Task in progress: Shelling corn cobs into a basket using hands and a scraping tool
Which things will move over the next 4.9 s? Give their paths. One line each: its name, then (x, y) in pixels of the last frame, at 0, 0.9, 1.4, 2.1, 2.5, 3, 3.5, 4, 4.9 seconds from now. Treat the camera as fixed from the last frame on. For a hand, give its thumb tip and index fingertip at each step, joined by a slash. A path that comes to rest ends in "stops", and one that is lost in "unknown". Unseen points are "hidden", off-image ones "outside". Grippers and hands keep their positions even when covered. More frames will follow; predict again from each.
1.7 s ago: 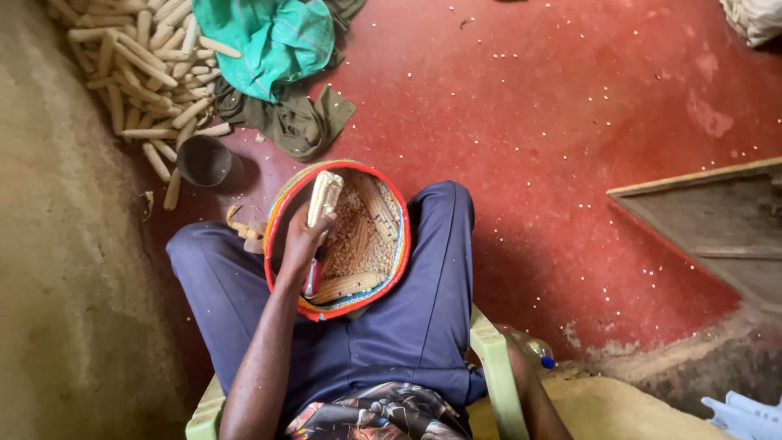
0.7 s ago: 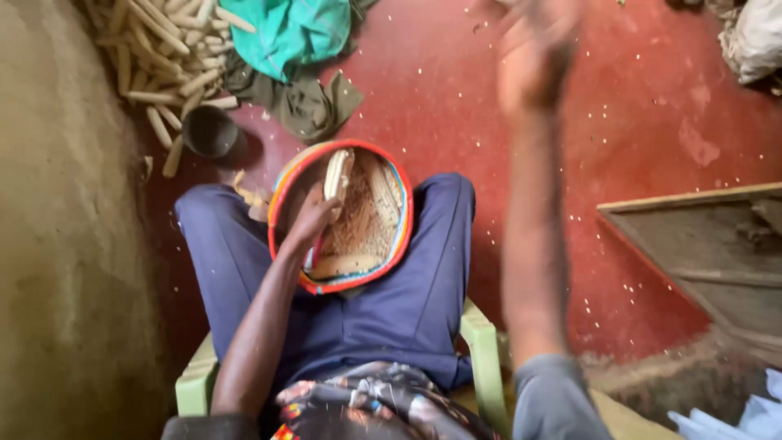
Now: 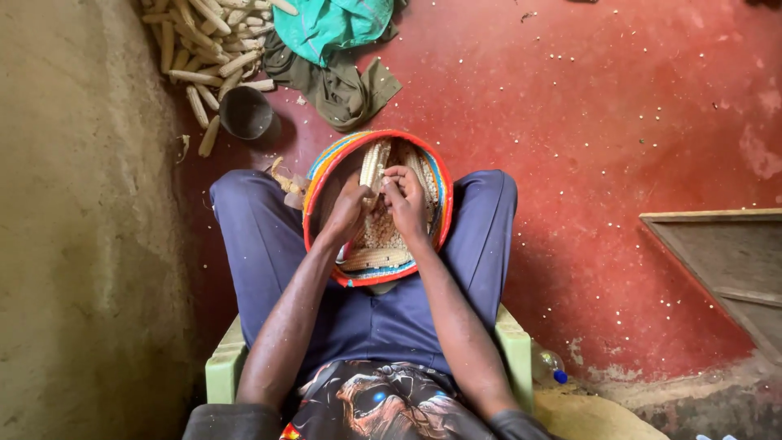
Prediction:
white corn cob: (371, 174) (364, 183) (360, 184) (369, 184) (361, 181) (358, 178) (356, 179) (360, 182) (336, 172)
left hand: (381, 192)/(380, 171) (373, 166)/(377, 174) (375, 173)/(359, 172) (377, 173)/(380, 172) (366, 167)/(369, 166) (360, 165)/(365, 163) (354, 163)/(364, 160) (362, 168)/(364, 163) (335, 171)/(341, 154)
right hand: (386, 180)/(386, 175) (362, 202)/(365, 211) (393, 223)/(392, 196) (373, 221)/(379, 211) (373, 193)/(367, 175) (389, 183)/(385, 171) (577, 195)/(574, 217) (614, 282)/(611, 277) (364, 206)/(362, 198)

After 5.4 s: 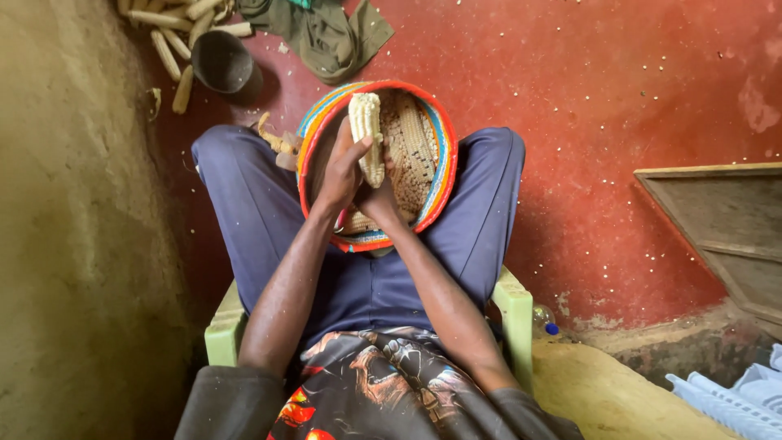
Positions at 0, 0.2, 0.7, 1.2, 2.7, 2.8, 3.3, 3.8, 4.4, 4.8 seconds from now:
white corn cob: (368, 138) (361, 140) (347, 135) (350, 131) (360, 137) (357, 135) (354, 137) (361, 138) (357, 140) (355, 140)
knife with red and white handle: (345, 213) (361, 204) (389, 202) (385, 219) (420, 238) (425, 237) (400, 239) (402, 227) (404, 242) (399, 237)
left hand: (369, 143)/(368, 116) (365, 138)/(360, 111) (346, 126)/(351, 108) (360, 120)/(355, 115) (370, 122)/(362, 114) (353, 119)/(360, 115) (354, 122)/(356, 114) (367, 122)/(367, 125) (356, 123)/(374, 123) (354, 124)/(377, 118)
right hand: (358, 168)/(368, 159) (361, 183)/(373, 168) (389, 224)/(405, 171) (389, 244)/(384, 195) (410, 241)/(397, 190) (412, 243)/(406, 189) (397, 250)/(383, 197) (420, 236)/(384, 194) (403, 245)/(387, 199) (399, 243)/(381, 194)

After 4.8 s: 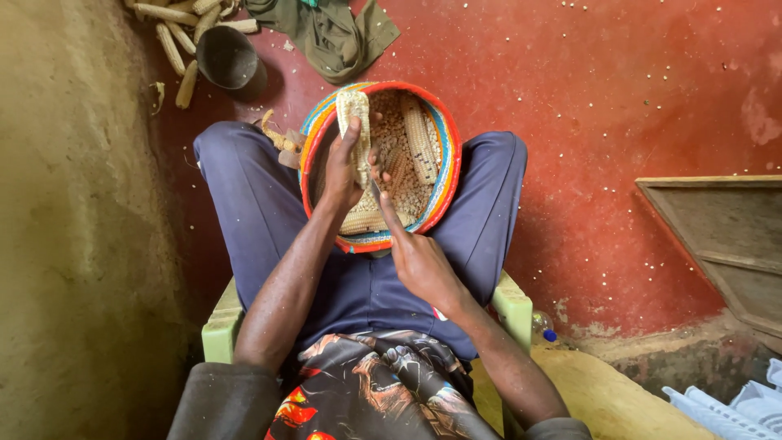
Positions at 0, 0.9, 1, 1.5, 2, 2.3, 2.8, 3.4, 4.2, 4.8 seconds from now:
white corn cob: (357, 137) (349, 132) (355, 134) (343, 134) (348, 135) (345, 132) (362, 141) (351, 143) (362, 146) (363, 153)
knife with red and white handle: (398, 236) (399, 237) (396, 237) (389, 247) (390, 231) (389, 245) (404, 220) (387, 235) (399, 225) (404, 215)
left hand: (356, 120)/(380, 116) (363, 125)/(373, 116) (368, 129)/(377, 120) (367, 131)/(365, 116) (348, 124)/(371, 122) (366, 128)/(371, 127) (355, 121)/(362, 104) (368, 127)/(368, 143) (344, 118)/(362, 116) (353, 120)/(364, 113)
right hand: (397, 243)/(381, 192) (395, 240)/(382, 194) (393, 239)/(380, 191) (375, 240)/(374, 187) (392, 237)/(374, 188) (377, 239)/(369, 188) (399, 221)/(390, 173) (377, 228)/(372, 172) (397, 225)/(374, 184) (399, 216)/(389, 165)

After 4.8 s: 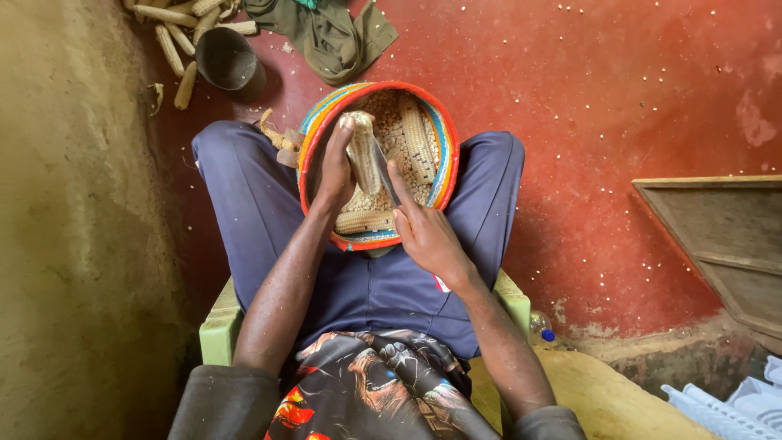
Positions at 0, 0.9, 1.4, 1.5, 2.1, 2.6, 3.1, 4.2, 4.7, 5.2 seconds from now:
white corn cob: (363, 153) (367, 159) (364, 154) (365, 149) (375, 153) (377, 162) (364, 152) stops
knife with red and white handle: (403, 214) (411, 185) hidden hidden hidden hidden hidden hidden hidden hidden
left hand: (353, 120)/(364, 113) (370, 131)/(373, 117) (350, 115)/(369, 119) (348, 112)/(375, 119) (365, 112)/(378, 122) (373, 112)/(388, 126) (358, 104)/(381, 122) (358, 102)/(373, 128) (360, 105)/(366, 121) (349, 99)/(363, 111)
right hand: (399, 215)/(389, 163) (399, 173)/(395, 146) (358, 148)/(371, 127) (355, 144)/(370, 118) (384, 117)/(369, 116) (381, 131)/(372, 125) (367, 144)/(363, 152) (360, 158)/(361, 162) (377, 142)/(363, 153) (378, 149)/(364, 153)

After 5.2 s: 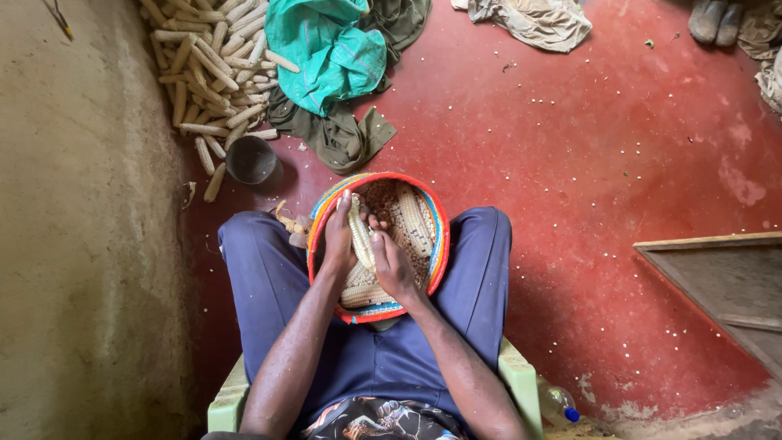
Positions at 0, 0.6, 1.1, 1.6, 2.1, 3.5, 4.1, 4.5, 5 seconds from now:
right hand: (374, 230)/(363, 233) (375, 238)/(362, 231) (358, 241)/(360, 235) (364, 237)/(362, 241) (363, 233)/(361, 252) (366, 223)/(363, 226) (355, 215)/(349, 222) (363, 216)/(359, 215) (378, 196)/(375, 199)

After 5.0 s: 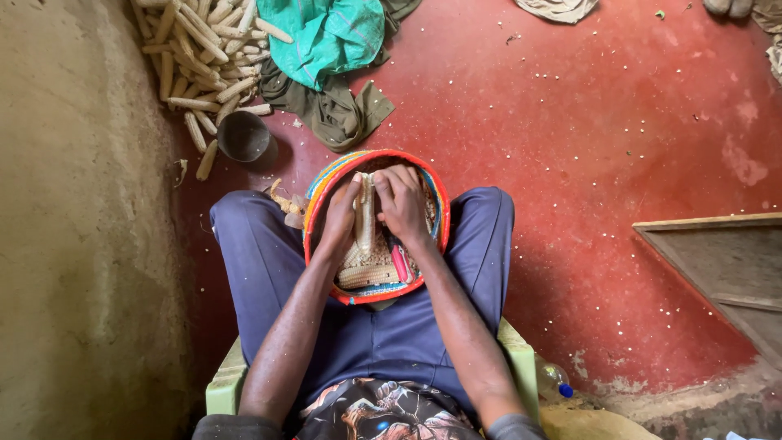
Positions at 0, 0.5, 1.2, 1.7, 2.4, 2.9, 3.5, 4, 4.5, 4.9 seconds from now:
left hand: (360, 174)/(367, 181) (381, 194)/(367, 176) (382, 198)/(370, 175) (387, 210)/(376, 177) (384, 197)/(374, 182) (379, 190)/(378, 185) (372, 182)/(377, 184) (384, 194)/(375, 195) (379, 192)/(375, 186) (381, 191)/(371, 189)
right hand: (378, 175)/(374, 178) (386, 181)/(377, 182) (391, 178)/(384, 180) (391, 180)/(384, 182) (392, 176)/(380, 179) (394, 179)/(377, 183) (388, 179)/(374, 186) stops

